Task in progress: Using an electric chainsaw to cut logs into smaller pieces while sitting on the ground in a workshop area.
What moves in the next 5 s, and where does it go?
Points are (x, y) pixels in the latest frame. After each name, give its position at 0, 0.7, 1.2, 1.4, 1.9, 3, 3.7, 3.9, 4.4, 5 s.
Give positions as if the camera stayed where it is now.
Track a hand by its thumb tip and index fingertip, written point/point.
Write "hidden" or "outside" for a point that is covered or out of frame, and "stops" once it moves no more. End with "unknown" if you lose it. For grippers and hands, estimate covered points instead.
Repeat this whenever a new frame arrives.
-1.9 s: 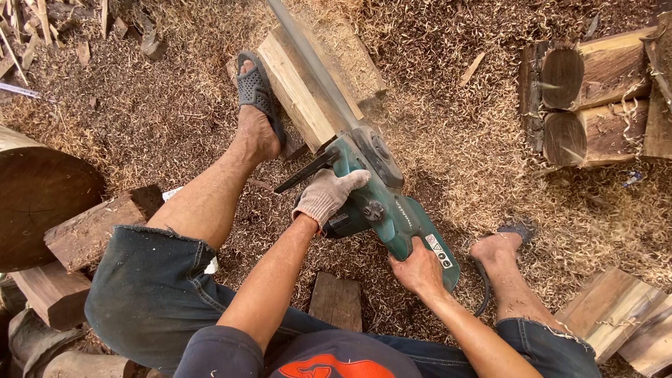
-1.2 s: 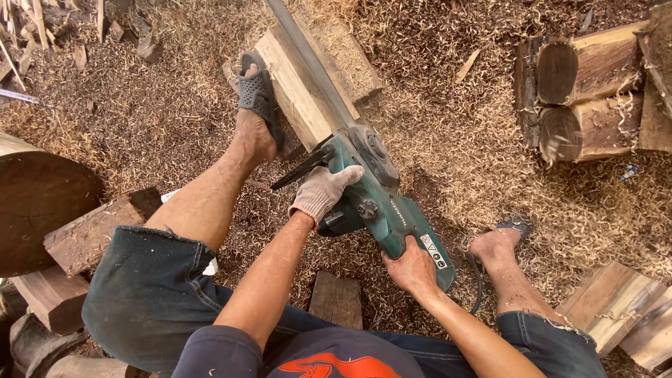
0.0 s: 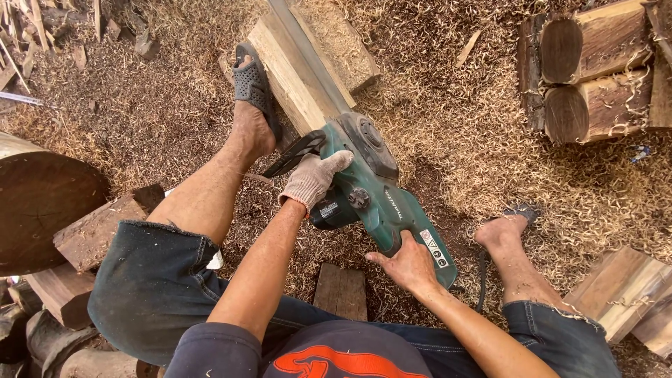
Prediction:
green electric chainsaw: (366, 183) (365, 180) (365, 180) (368, 184) (373, 185) (432, 226) (441, 247) stops
pale faceted short log: (295, 76) (295, 76) (295, 76) (295, 76) (295, 76) (295, 76) (302, 111) (293, 105) (286, 93) (307, 183)
left hand: (351, 155)/(334, 170) (350, 149)/(338, 166) (350, 148)/(335, 167) (354, 156)/(337, 169) (363, 162)/(342, 179) (443, 234)/(414, 225) (277, 82)/(298, 104) (270, 94)/(282, 87) (301, 103)/(299, 66) (259, 159)/(275, 169)
right hand: (367, 259)/(397, 244) (367, 263)/(395, 251) (365, 264)/(393, 252) (383, 256)/(402, 243) (395, 257)/(404, 240) (407, 273)/(415, 271) (321, 146)/(360, 115) (321, 159)/(354, 103) (344, 97)/(345, 72) (311, 166)/(344, 155)

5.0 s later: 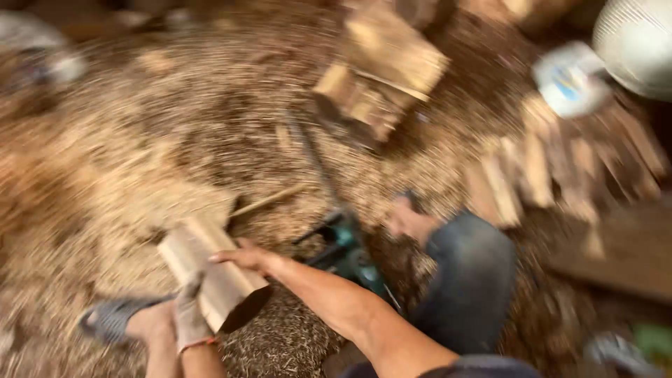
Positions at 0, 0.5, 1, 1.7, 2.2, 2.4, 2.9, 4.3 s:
pale faceted short log: (215, 273) (437, 153) (570, 209) (589, 190) (589, 190) (589, 190) hidden hidden
brown rough-sided log piece: (394, 53) (394, 53) (394, 53) (394, 53) (417, 54) (403, 60) (386, 99) (219, 219)
left hand: (162, 289)/(183, 289) (283, 207)/(280, 198) (295, 228)/(288, 225) (330, 216)/(317, 214) (373, 161)/(353, 163) (376, 107)/(359, 116) (384, 133)/(378, 134) (48, 279)/outside
right hand: (209, 258)/(234, 236) (464, 155)/(444, 155) (595, 208)/(571, 202) (463, 112)/(470, 105) (416, 87)/(441, 44) (405, 92)/(429, 38) (392, 131)/(393, 81) (242, 237)/(229, 189)

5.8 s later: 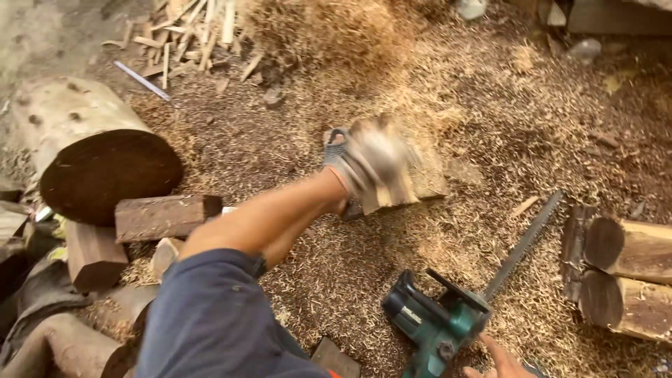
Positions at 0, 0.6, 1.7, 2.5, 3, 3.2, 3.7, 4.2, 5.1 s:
green electric chainsaw: (446, 325) (470, 323) (427, 261) (421, 259) (420, 254) stops
brown rough-sided log piece: (380, 168) (413, 157) stops
left hand: (405, 148)/(390, 119) (480, 342)/(459, 309) (437, 246)/(415, 256) (429, 239)/(407, 250) (426, 227)/(400, 239) (424, 225)/(398, 239) (425, 223)/(403, 238) (427, 220)/(399, 237) (417, 214)/(400, 227)
right hand: (466, 363)/(481, 334) (487, 352)/(513, 326) (428, 332)/(451, 324) (430, 332)/(440, 315) (429, 328)/(440, 314) (427, 325)/(439, 313) (426, 327)/(440, 314) (427, 326)/(443, 316) (408, 329)/(437, 326)

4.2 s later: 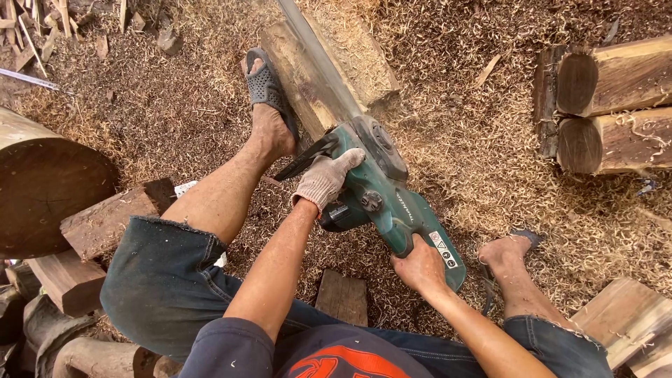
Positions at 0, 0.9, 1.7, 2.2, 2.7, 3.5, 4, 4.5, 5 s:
green electric chainsaw: (378, 188) (375, 188) (385, 187) (387, 189) (386, 191) (412, 204) (394, 229) (380, 219) (380, 219)
brown rough-sided log piece: (303, 79) (303, 79) (303, 79) (303, 79) (303, 79) (303, 79) (288, 62) (295, 63) (290, 71)
left hand: (363, 153)/(343, 179) (352, 149)/(342, 168) (366, 151)/(352, 172) (370, 158)/(352, 183) (369, 160)/(350, 188) (427, 194)/(408, 188) (389, 174)/(376, 189) (332, 93)/(322, 116) (328, 90)/(296, 106)
right hand: (394, 257)/(409, 243) (372, 267)/(402, 255) (394, 257)/(412, 244) (406, 258)/(415, 238) (407, 257)/(416, 237) (413, 289)/(427, 281) (337, 116)/(377, 80) (359, 98)/(382, 78) (339, 93)/(366, 83)

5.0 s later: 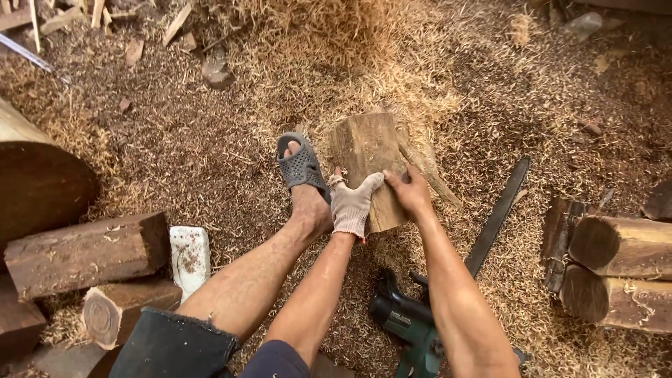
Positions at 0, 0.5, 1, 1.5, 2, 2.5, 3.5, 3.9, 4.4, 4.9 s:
green electric chainsaw: (428, 331) (457, 336) (475, 376) outside (446, 336) (432, 329) (425, 323) stops
brown rough-sided log piece: (372, 170) (386, 178) (381, 204) stops
left hand: (382, 176)/(333, 173) (418, 220)/(387, 201) (455, 329)/(420, 321) (456, 359)/(421, 343) (434, 309)/(409, 299) (422, 298)/(388, 307) (421, 292)/(380, 298) (419, 293)/(383, 301) (416, 289)/(377, 298) (413, 287)/(378, 297)
right hand: (384, 174)/(406, 165) (436, 314)/(448, 289) outside/(474, 359) outside/(475, 372) outside/(448, 356) (413, 369)/(430, 354) (413, 366)/(424, 353) (408, 369)/(422, 357) stops

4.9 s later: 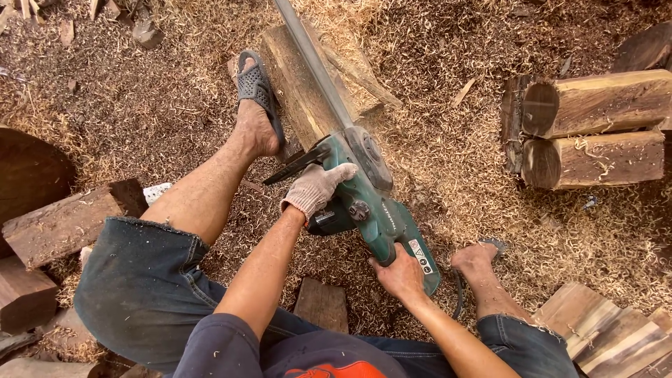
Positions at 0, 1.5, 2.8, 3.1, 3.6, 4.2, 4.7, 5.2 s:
left hand: (356, 170)/(332, 191) (352, 163)/(335, 185) (351, 161)/(331, 180) (352, 160)/(336, 179) (351, 159)/(338, 175) (348, 154)/(334, 173) (353, 154)/(337, 173) (354, 153)/(338, 168)
right hand: (371, 261)/(386, 251) (370, 256)/(386, 246) (367, 260)/(388, 248) (365, 261)/(388, 251) (364, 262)/(385, 252) (357, 268)/(384, 255) (355, 271)/(384, 258) (372, 256)/(390, 242)

